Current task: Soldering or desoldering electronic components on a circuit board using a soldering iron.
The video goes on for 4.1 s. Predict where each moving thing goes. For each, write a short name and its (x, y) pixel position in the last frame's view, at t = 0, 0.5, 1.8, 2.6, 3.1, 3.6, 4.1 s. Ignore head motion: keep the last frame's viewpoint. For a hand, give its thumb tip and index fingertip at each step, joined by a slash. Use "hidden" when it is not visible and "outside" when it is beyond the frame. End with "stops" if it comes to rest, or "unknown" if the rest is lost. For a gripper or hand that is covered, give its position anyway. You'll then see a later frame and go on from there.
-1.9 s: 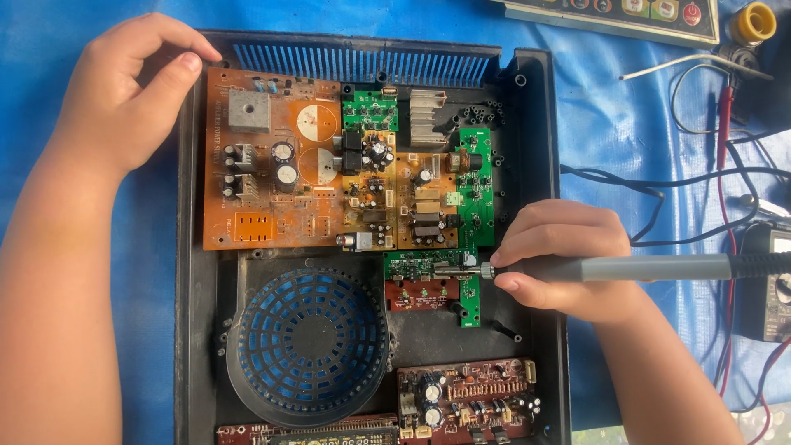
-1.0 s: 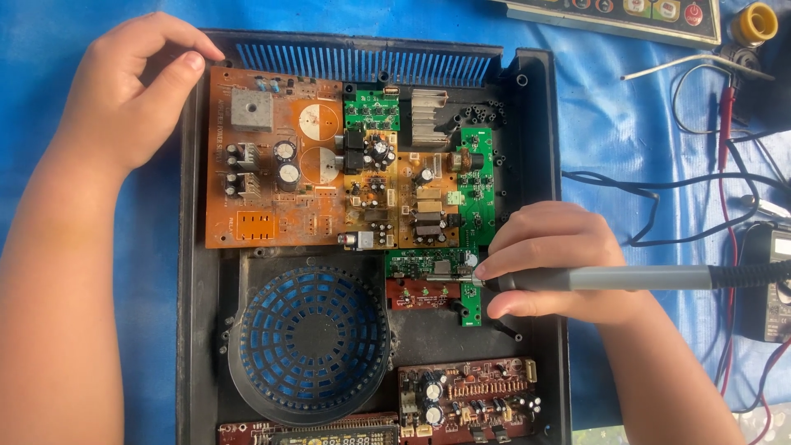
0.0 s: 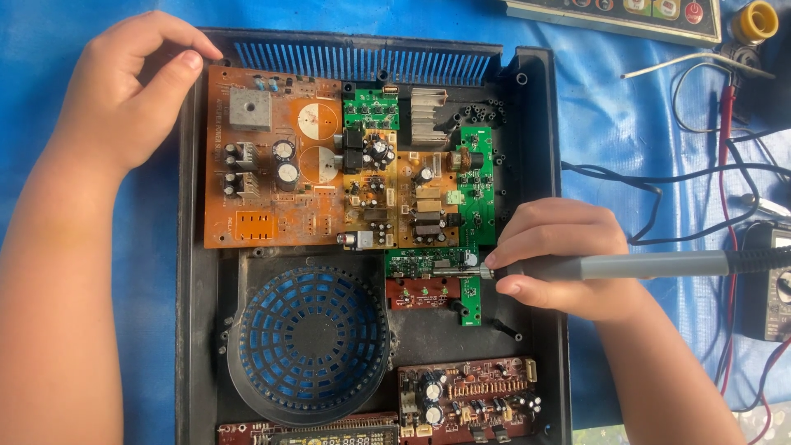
gray soldering iron: (611, 266) (610, 267) (593, 287) (647, 225) (642, 228) (664, 251) (615, 278)
right hand: (498, 281)/(496, 267) (498, 292)/(491, 269) (488, 281)/(485, 264) (568, 205)/(540, 234) (554, 211)/(529, 239) (595, 232)/(559, 252) (509, 270)/(506, 286)

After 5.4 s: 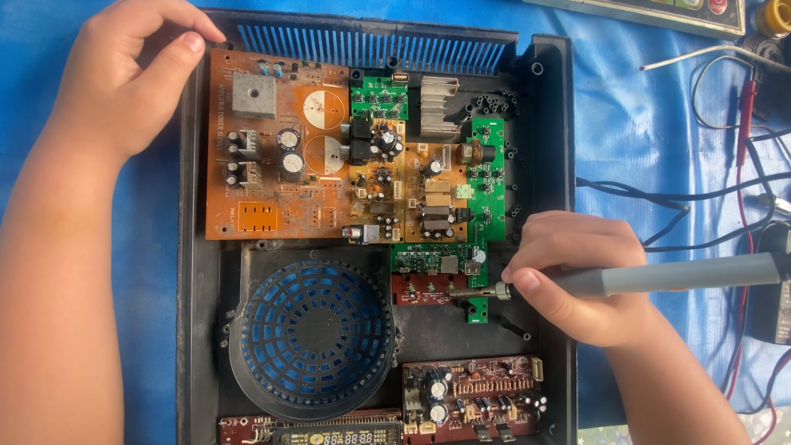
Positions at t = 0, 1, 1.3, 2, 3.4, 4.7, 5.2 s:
gray soldering iron: (627, 279) (621, 283) (620, 283) (608, 293) (625, 284) (639, 271) (636, 274)
right hand: (516, 269)/(513, 285) (514, 271)/(514, 291) (516, 276)/(510, 288) (492, 293)/(492, 298) (515, 270)/(513, 289) (541, 247)/(532, 265) (530, 252)/(523, 271)

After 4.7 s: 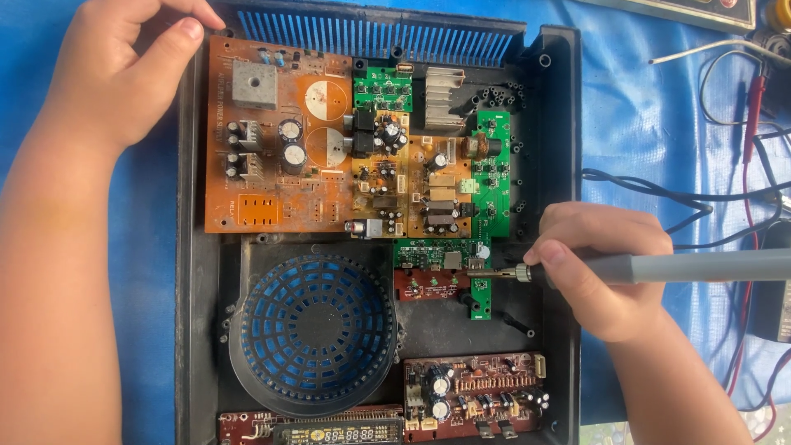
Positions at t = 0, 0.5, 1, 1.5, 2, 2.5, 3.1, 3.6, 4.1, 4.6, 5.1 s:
gray soldering iron: (649, 268) (645, 272) (638, 279) (625, 284) (637, 278) (642, 277) (644, 279) (620, 298) (612, 298) (612, 301) (628, 295)
right hand: (548, 244)/(538, 262) (537, 249)/(529, 268) (535, 255)/(523, 271) (518, 264)/(510, 280) (531, 256)/(523, 273) (537, 252)/(528, 271) (541, 252)/(531, 270) (507, 296)/(504, 294) (496, 300)/(493, 293) (494, 298)/(492, 295) (507, 295)/(505, 294)

